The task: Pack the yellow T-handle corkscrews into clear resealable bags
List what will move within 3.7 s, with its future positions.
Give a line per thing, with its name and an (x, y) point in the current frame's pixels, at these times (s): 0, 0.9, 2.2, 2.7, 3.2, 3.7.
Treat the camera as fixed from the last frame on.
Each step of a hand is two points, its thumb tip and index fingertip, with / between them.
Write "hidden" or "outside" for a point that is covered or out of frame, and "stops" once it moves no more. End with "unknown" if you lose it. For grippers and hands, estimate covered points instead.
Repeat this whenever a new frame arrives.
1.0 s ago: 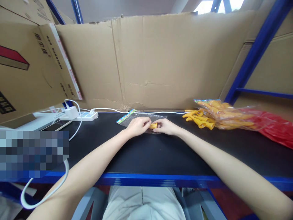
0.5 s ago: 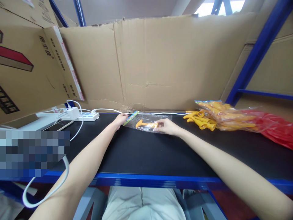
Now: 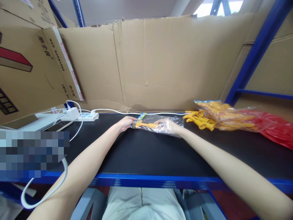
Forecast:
clear resealable bag with colorful header: (157, 125) (158, 126) (145, 123) (145, 123) (146, 124) (153, 128)
yellow T-handle corkscrew: (146, 125) (148, 129) (136, 126) stops
yellow T-handle corkscrew: hidden hidden (184, 111) (161, 125) (159, 124) (152, 124)
left hand: (136, 125)/(140, 120) (141, 124)/(147, 123) (135, 121)/(136, 119) (135, 121)/(136, 119) (138, 122)/(138, 118) (147, 123)/(147, 118)
right hand: (155, 129)/(153, 126) (155, 130)/(151, 127) (185, 115)/(185, 111) (164, 123)/(162, 122) (169, 126)/(167, 123) (156, 126)/(154, 123)

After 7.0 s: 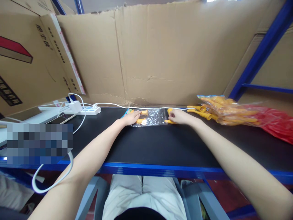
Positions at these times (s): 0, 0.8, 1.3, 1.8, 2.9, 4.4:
clear resealable bag with colorful header: (146, 117) (149, 121) (151, 124) (152, 124) (152, 124) (150, 121)
yellow T-handle corkscrew: (138, 121) (135, 125) (138, 126) (137, 128) (140, 128) (142, 127)
yellow T-handle corkscrew: (140, 112) (142, 115) (145, 117) (146, 119) (145, 119) hidden
yellow T-handle corkscrew: (171, 117) (169, 115) (163, 117) (162, 116) (149, 118) (151, 116)
left hand: (140, 115)/(142, 112) (142, 114)/(143, 117) (146, 115)/(147, 117) (146, 114)/(145, 120) (141, 110)/(142, 112) (144, 116)/(144, 113)
right hand: (169, 118)/(171, 120) (170, 118)/(170, 117) (165, 118)/(165, 119) (165, 117)/(166, 119) (163, 122)/(157, 119) (153, 126)/(150, 125)

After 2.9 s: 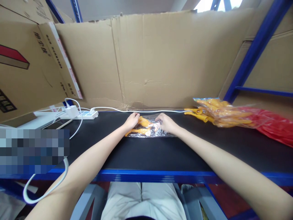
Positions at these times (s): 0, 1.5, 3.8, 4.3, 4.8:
clear resealable bag with colorful header: (150, 127) (148, 125) (145, 122) stops
left hand: (139, 114)/(140, 116) (142, 119)/(142, 116) stops
right hand: (161, 125)/(155, 122) (151, 130)/(148, 129) unknown

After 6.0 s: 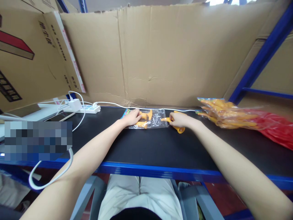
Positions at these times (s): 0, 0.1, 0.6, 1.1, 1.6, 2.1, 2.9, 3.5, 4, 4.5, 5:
clear resealable bag with colorful header: (147, 119) (147, 119) (147, 119) (147, 119) (147, 119) (147, 119) (151, 118) (152, 119) stops
yellow T-handle corkscrew: (146, 115) (146, 115) (146, 115) (146, 115) (146, 115) (146, 115) (151, 114) (151, 115) (151, 115) (152, 116) (152, 116)
yellow T-handle corkscrew: (175, 124) (174, 125) (173, 127) (177, 124) (169, 111) (162, 121) (166, 122) (169, 120) (166, 125) (168, 124) (165, 124)
left hand: (141, 116)/(139, 117) (142, 116)/(139, 117) (142, 116)/(139, 117) (142, 116)/(139, 117) (141, 116)/(139, 117) (143, 115)/(140, 117) (143, 118)/(144, 114) (142, 119)/(144, 113) (142, 119)/(144, 113) (144, 120)/(147, 114) (144, 120)/(146, 114)
right hand: (171, 123)/(171, 121) (171, 123)/(167, 118) (173, 125)/(168, 125) (184, 124)/(181, 124) (173, 114)/(174, 114) (165, 121)/(165, 122) (169, 124)/(169, 125) (175, 121)/(174, 121) (172, 128)/(160, 123) (173, 129)/(161, 113) (169, 127)/(161, 124)

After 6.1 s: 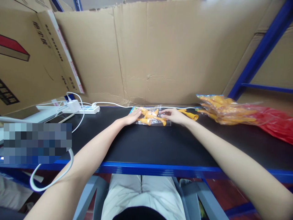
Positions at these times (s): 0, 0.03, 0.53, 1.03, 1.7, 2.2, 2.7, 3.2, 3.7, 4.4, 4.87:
clear resealable bag with colorful header: (151, 117) (151, 117) (149, 115) (149, 115) (145, 112) (144, 113) (152, 117) (153, 118) (153, 118) (158, 119) (157, 120)
yellow T-handle corkscrew: (157, 120) (157, 120) (150, 119) (147, 119) hidden hidden hidden hidden hidden hidden hidden
yellow T-handle corkscrew: (188, 114) (188, 114) (188, 114) (188, 114) (185, 116) (177, 118) (166, 118) (164, 120) (161, 121) (158, 123) (157, 122)
right hand: (162, 116)/(159, 114) (162, 117)/(161, 115) (161, 119)/(157, 116) (160, 120)/(154, 119) (180, 113)/(184, 116) (179, 120)/(179, 119) (169, 119)/(171, 120) (163, 119)/(166, 121) (160, 121)/(160, 121) (159, 120)/(155, 117) (164, 121)/(162, 120)

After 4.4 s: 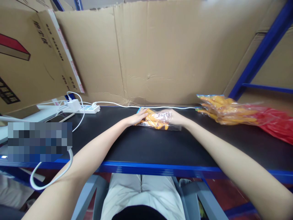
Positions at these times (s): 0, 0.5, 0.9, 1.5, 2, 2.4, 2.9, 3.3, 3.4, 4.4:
clear resealable bag with colorful header: (158, 119) (157, 119) (153, 118) (149, 119) (149, 123) (156, 128) (157, 130) (152, 130) (152, 132) (150, 131)
yellow T-handle corkscrew: (158, 123) (157, 122) (151, 120) hidden hidden hidden hidden hidden hidden hidden
left hand: (149, 113)/(148, 108) (147, 113)/(146, 107) (143, 109)/(142, 106) (139, 112)/(144, 105) (138, 107)/(140, 106) (139, 110)/(140, 111) (139, 113)/(138, 116) (140, 114)/(139, 116) (140, 113)/(139, 116) (139, 115)/(142, 114)
right hand: (160, 120)/(156, 116) (165, 121)/(162, 120) (162, 119)/(159, 118) (159, 117)/(160, 120) (168, 110)/(173, 108) (164, 115)/(165, 119) (164, 117)/(163, 118) (163, 118)/(165, 119) stops

